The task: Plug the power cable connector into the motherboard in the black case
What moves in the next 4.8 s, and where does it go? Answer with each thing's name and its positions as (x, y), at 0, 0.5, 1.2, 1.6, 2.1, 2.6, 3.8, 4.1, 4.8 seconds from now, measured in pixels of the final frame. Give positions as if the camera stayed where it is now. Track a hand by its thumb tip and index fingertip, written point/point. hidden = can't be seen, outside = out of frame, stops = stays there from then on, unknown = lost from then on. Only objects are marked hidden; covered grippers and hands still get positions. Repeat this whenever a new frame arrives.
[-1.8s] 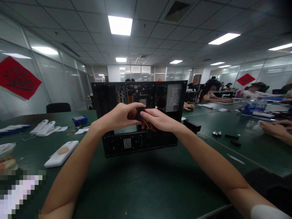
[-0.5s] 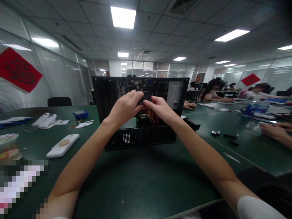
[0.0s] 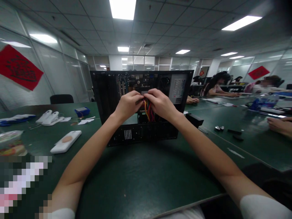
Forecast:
power connector with coloured wires: (144, 96) (144, 109) (143, 109) (143, 109) (142, 109) (142, 108) (144, 109) stops
left hand: (142, 101)/(144, 100) (141, 112)/(143, 112) (140, 112)/(140, 111) (140, 112)/(140, 111) (141, 112)/(140, 112) (141, 111)/(140, 113) (140, 112)/(141, 114) (139, 114)/(139, 117) (133, 117)/(127, 124)
right hand: (149, 100)/(143, 97) (150, 112)/(149, 111) (148, 113)/(146, 112) (146, 113)/(144, 110) (146, 113)/(144, 109) (145, 111)/(145, 110) (149, 110)/(147, 113) (152, 114)/(155, 115) (156, 125)/(164, 124)

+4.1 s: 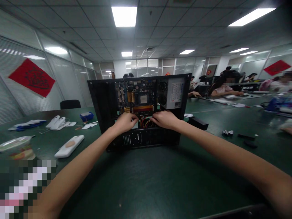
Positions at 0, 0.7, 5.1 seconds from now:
black computer case: (141, 113) (138, 112) (122, 119)
left hand: (138, 119)/(138, 122) (132, 121)/(127, 128) (115, 115)/(117, 119)
right hand: (152, 118)/(155, 119) (156, 130)/(164, 128) (108, 148)/(109, 141)

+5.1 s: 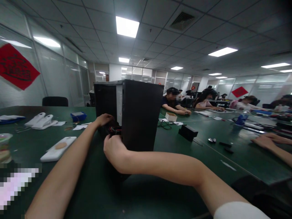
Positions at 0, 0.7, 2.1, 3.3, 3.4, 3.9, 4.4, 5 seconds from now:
black computer case: (128, 122) (143, 115) (151, 117) stops
power connector with coloured wires: hidden (145, 119) (138, 123) (150, 115) (150, 114) (149, 111) stops
left hand: (114, 118)/(114, 122) (138, 130)/(130, 129) (138, 129)/(137, 125) (152, 123)/(158, 111) (152, 122)/(157, 110) (152, 120)/(155, 108) (149, 117)/(153, 102) (151, 118)/(154, 103)
right hand: (109, 151)/(109, 144) (156, 130)/(161, 128) (137, 131)/(137, 130) (153, 119)/(157, 121) (152, 118)/(156, 120) (151, 114)/(153, 116) (148, 112)/(146, 111) (151, 109)/(144, 109)

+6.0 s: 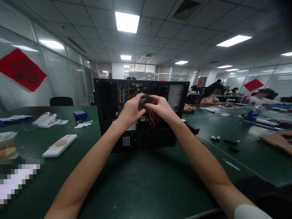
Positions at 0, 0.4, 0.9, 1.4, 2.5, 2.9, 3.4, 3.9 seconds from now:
power connector with coloured wires: (145, 102) (145, 99) (144, 109) (144, 117) (143, 117) (142, 115) stops
left hand: (143, 109)/(146, 97) (141, 104)/(143, 102) (140, 112)/(144, 111) (139, 119)/(140, 119) (138, 118)/(138, 117) stops
right hand: (144, 105)/(142, 98) (148, 99)/(142, 95) (148, 113)/(142, 109) (148, 122)/(147, 121) (149, 122)/(148, 121) (146, 119)/(143, 118) stops

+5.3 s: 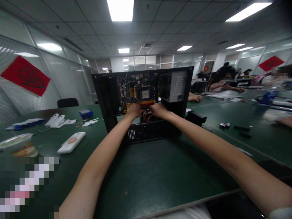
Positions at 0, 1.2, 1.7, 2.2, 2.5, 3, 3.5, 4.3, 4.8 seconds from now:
left hand: (144, 111)/(140, 113) (135, 109)/(133, 109) (134, 104)/(132, 108) (134, 105)/(134, 112) (134, 106)/(134, 112) (134, 106)/(134, 113) (133, 106)/(135, 112) (133, 107)/(132, 111) (133, 107)/(131, 110)
right hand: (152, 110)/(151, 112) (154, 103)/(154, 104) (155, 102)/(154, 105) (155, 101)/(153, 107) (154, 102)/(152, 108) (154, 104)/(152, 109) (154, 103)/(153, 107) (154, 104)/(153, 108) (155, 103)/(154, 106)

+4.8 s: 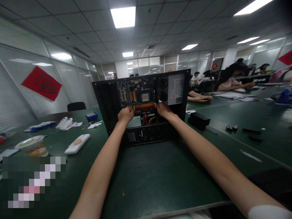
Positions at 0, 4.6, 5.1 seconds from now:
black computer case: (143, 109) (110, 115) hidden
right hand: (156, 105)/(155, 109) (89, 150)/(94, 146) unknown

